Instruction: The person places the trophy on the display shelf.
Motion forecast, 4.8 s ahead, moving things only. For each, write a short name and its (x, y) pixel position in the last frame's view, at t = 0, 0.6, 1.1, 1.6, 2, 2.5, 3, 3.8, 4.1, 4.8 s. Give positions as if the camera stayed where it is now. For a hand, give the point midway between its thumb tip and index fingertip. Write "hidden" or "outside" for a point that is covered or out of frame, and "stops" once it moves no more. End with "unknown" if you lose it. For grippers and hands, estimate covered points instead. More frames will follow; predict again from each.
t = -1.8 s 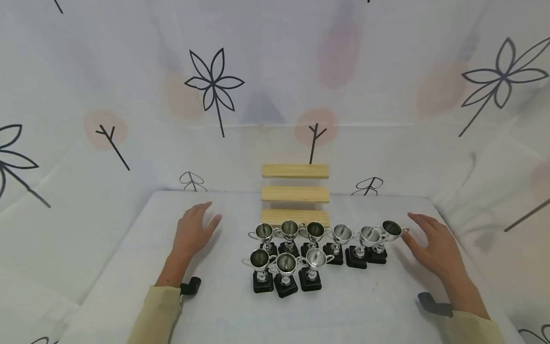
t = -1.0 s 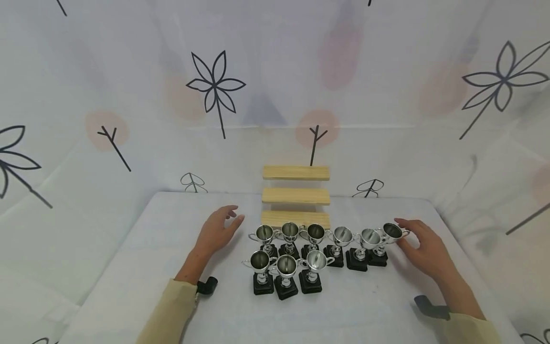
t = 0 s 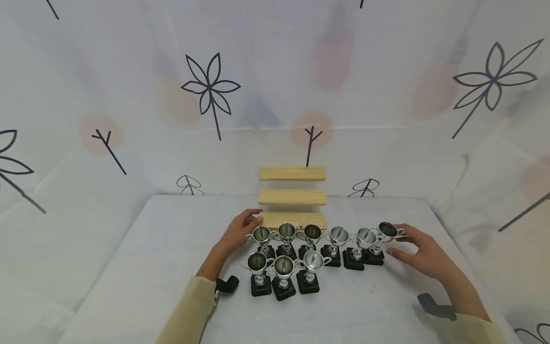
small silver trophy with black base: (381, 244) (381, 244) (380, 242) (383, 238) (386, 227) (382, 205) (368, 182) (340, 163) (328, 158) (298, 153)
right hand: (394, 242) (390, 243) (389, 242) (392, 238) (396, 231) (390, 207) (377, 185) (348, 163) (336, 158) (306, 152)

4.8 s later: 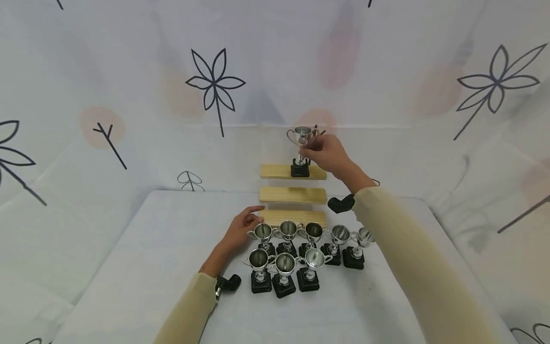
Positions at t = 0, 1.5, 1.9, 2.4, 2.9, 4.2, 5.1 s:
small silver trophy with black base: (302, 151) (277, 153) stops
right hand: (310, 151) (285, 153) (297, 152) (323, 155) (352, 182) (368, 244) (367, 246)

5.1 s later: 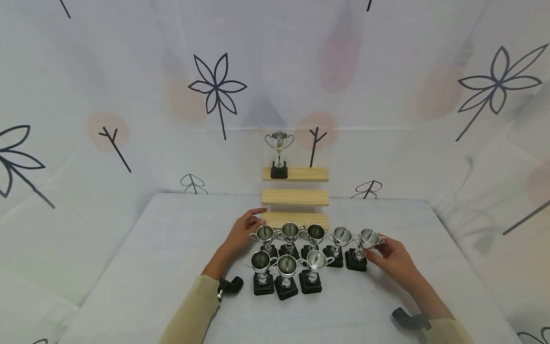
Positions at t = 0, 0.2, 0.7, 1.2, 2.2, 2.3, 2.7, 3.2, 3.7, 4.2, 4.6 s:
small silver trophy with black base: (363, 249) (362, 249) (363, 241) (359, 216) (333, 169) (329, 166) (317, 158) (308, 156) (305, 155) stops
right hand: (369, 248) (370, 247) (370, 238) (366, 214) (341, 167) (337, 165) (325, 157) (316, 155) (313, 154) (311, 154) (322, 149)

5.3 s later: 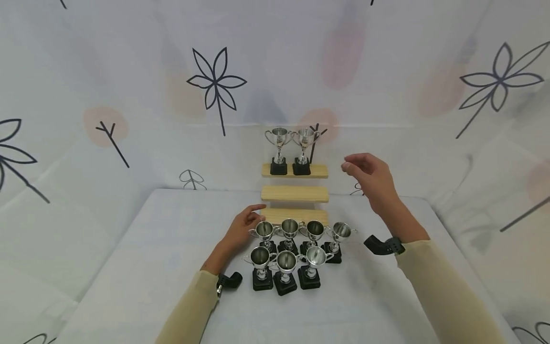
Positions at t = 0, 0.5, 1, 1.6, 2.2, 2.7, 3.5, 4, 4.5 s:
small silver trophy with black base: (336, 243) (336, 243) (336, 243) (336, 243) (338, 240) (341, 235) (343, 198) (339, 172) (332, 160)
right hand: (352, 162) (366, 199) (356, 231) (344, 240) (345, 238) (350, 233) (350, 198) (346, 169) (340, 158)

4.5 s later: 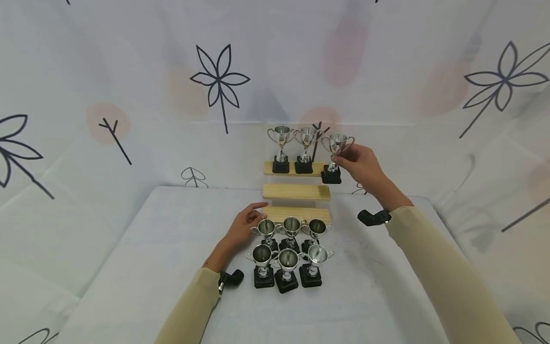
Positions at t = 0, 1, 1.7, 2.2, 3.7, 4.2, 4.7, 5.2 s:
small silver trophy with black base: (334, 159) (328, 151) (329, 152) (326, 151) stops
right hand: (343, 157) (337, 151) (335, 152) (332, 152) (330, 154) (332, 153) (351, 159) (354, 200)

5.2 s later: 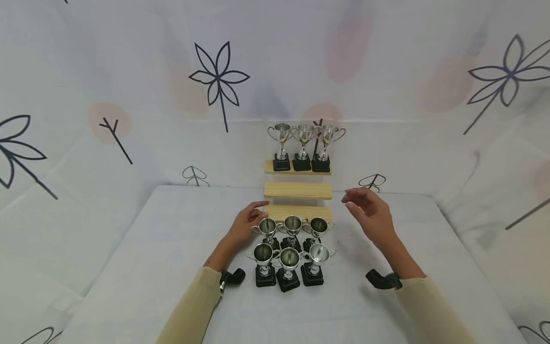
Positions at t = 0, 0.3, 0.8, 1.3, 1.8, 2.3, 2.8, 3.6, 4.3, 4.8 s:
small silver trophy with black base: (315, 237) (315, 237) (315, 237) (316, 237) (320, 226) (316, 200) (299, 185) (285, 174) (277, 173) (275, 173)
right hand: (355, 198) (343, 218) (324, 235) (323, 236) (326, 224) (324, 199) (307, 184) (293, 175) (285, 172) (283, 173)

